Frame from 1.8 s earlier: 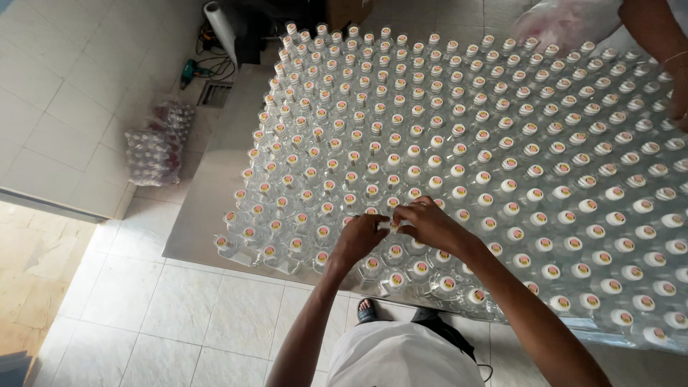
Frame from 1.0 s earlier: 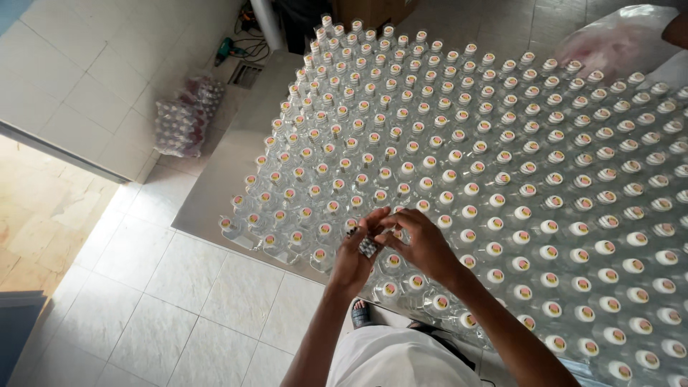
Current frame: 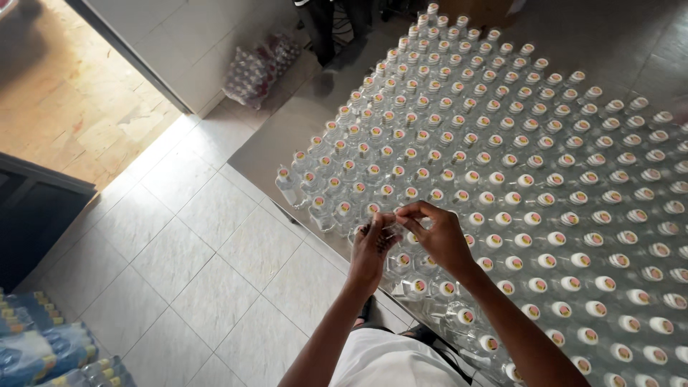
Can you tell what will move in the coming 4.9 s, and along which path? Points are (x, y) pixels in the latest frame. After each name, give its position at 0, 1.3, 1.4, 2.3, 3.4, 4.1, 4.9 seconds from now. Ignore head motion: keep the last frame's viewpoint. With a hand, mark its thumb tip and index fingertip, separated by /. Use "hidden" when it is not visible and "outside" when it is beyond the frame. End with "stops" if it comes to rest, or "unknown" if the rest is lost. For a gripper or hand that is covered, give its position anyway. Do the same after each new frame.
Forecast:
stack of patterned shrink bands: (377, 238) hidden hidden hidden (390, 224) (408, 228) (434, 218)
clear shrink band: (396, 227) (414, 230) (415, 230) (413, 233) hidden hidden hidden
left hand: (376, 214)/(394, 217) (406, 230)/(411, 226) (406, 229)/(409, 225) (411, 240)/(413, 230) (391, 198)/(409, 192) (403, 203)/(428, 205) (444, 202)/(451, 218)
right hand: (398, 221)/(398, 215) (423, 227)/(425, 228) (423, 227)/(423, 228) (420, 239)/(419, 234) (419, 228)/(420, 218) (414, 228)/(420, 224) (472, 243)/(476, 238)

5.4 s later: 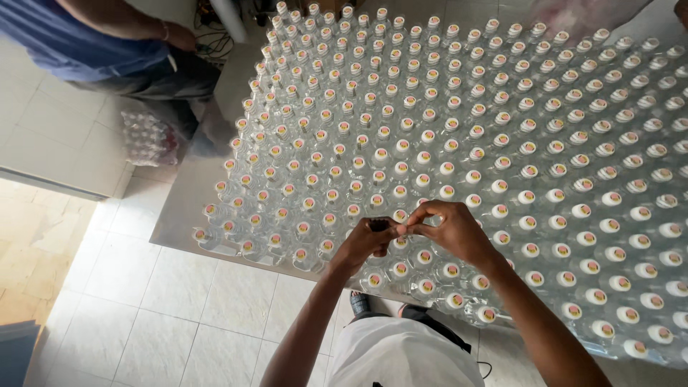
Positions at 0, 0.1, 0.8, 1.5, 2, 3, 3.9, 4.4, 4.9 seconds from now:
stack of patterned shrink bands: (378, 225) (376, 221) (365, 143) (359, 140) (355, 138) (371, 198) (378, 187) hidden hidden
clear shrink band: (401, 229) (400, 226) (381, 142) (377, 151) (377, 146) hidden hidden hidden hidden
clear shrink band: hidden hidden hidden hidden hidden hidden (410, 195) (405, 129) (403, 138)
left hand: (404, 228)/(403, 234) (402, 226)/(400, 230) (375, 141)/(374, 144) (370, 154)/(372, 153) (371, 140)/(371, 133) (358, 171)/(381, 171) (405, 185)/(403, 192) (399, 127)/(400, 127) (398, 135)/(398, 136)
right hand: (407, 232)/(409, 226) (408, 228)/(410, 223) (388, 146)/(390, 139) (386, 158)/(386, 153) (384, 161)/(379, 146) (379, 191)/(384, 177) (416, 202)/(421, 197) (411, 134)/(414, 128) (412, 141)/(412, 137)

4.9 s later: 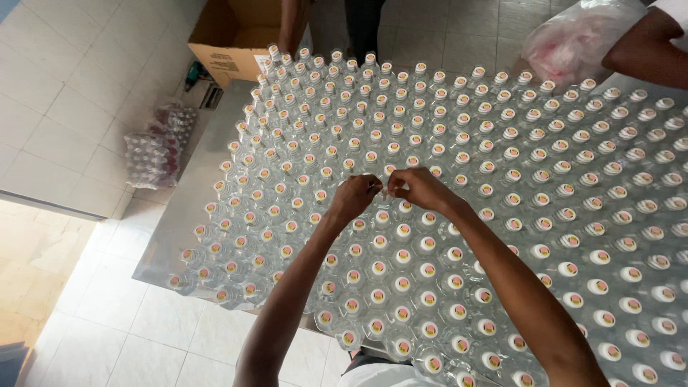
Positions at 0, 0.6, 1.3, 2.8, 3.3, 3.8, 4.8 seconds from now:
stack of patterned shrink bands: hidden hidden (303, 226) (354, 297) (361, 255) (370, 208) (329, 238)
clear shrink band: hidden hidden hidden (376, 291) (391, 263) (389, 211) (380, 216)
left hand: (379, 187)/(380, 186) (375, 195)/(377, 192) (315, 229)/(323, 220) (367, 283)/(380, 290) (385, 265)/(386, 259) (383, 211)/(387, 206) (371, 219)/(377, 208)
right hand: (392, 194)/(392, 190) (390, 201)/(382, 179) (384, 202)/(381, 190) (376, 296)/(378, 284) (396, 271)/(398, 263) (396, 215)/(397, 209) (388, 225)/(386, 222)

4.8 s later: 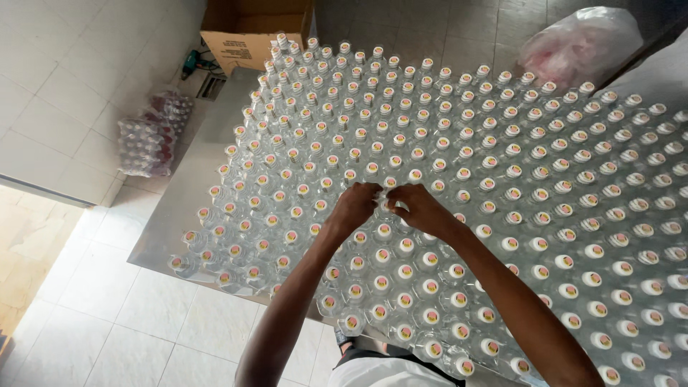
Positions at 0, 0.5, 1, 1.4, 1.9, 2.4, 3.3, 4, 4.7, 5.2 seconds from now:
stack of patterned shrink bands: (335, 220) (311, 237) (329, 274) (338, 278) (344, 262) (368, 253) (369, 221) (351, 235) (330, 251) (343, 277)
clear shrink band: hidden hidden hidden hidden (372, 260) (394, 257) (385, 224) (381, 225) hidden hidden
left hand: (375, 204)/(381, 195) (329, 228)/(334, 222) (323, 239)/(340, 239) (332, 248)/(353, 247) (336, 239)/(355, 247) (394, 255)/(394, 260) (380, 225)/(381, 224) (373, 230)/(376, 225) (350, 250)/(356, 246) (340, 251)/(360, 236)
right hand: (392, 210)/(390, 207) (394, 218)/(383, 200) (329, 267)/(338, 253) (345, 269)/(350, 258) (374, 260)/(375, 250) (399, 256)/(400, 247) (393, 223)/(392, 223) (389, 238)/(381, 221) (388, 241)/(380, 232) (343, 273)/(347, 252)

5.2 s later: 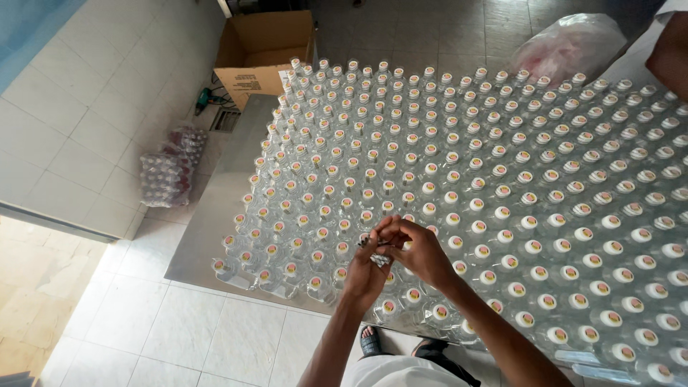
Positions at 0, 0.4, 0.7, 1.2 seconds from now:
stack of patterned shrink bands: (377, 256) (389, 262) (386, 261) (394, 261)
clear shrink band: hidden hidden (409, 261) (423, 258)
left hand: (373, 231)/(389, 218) (379, 236)/(400, 232) (395, 246)/(402, 261) (415, 257)/(417, 263)
right hand: (378, 252)/(379, 233) (394, 254)/(396, 244) (414, 260)/(414, 255) (429, 254)/(428, 250)

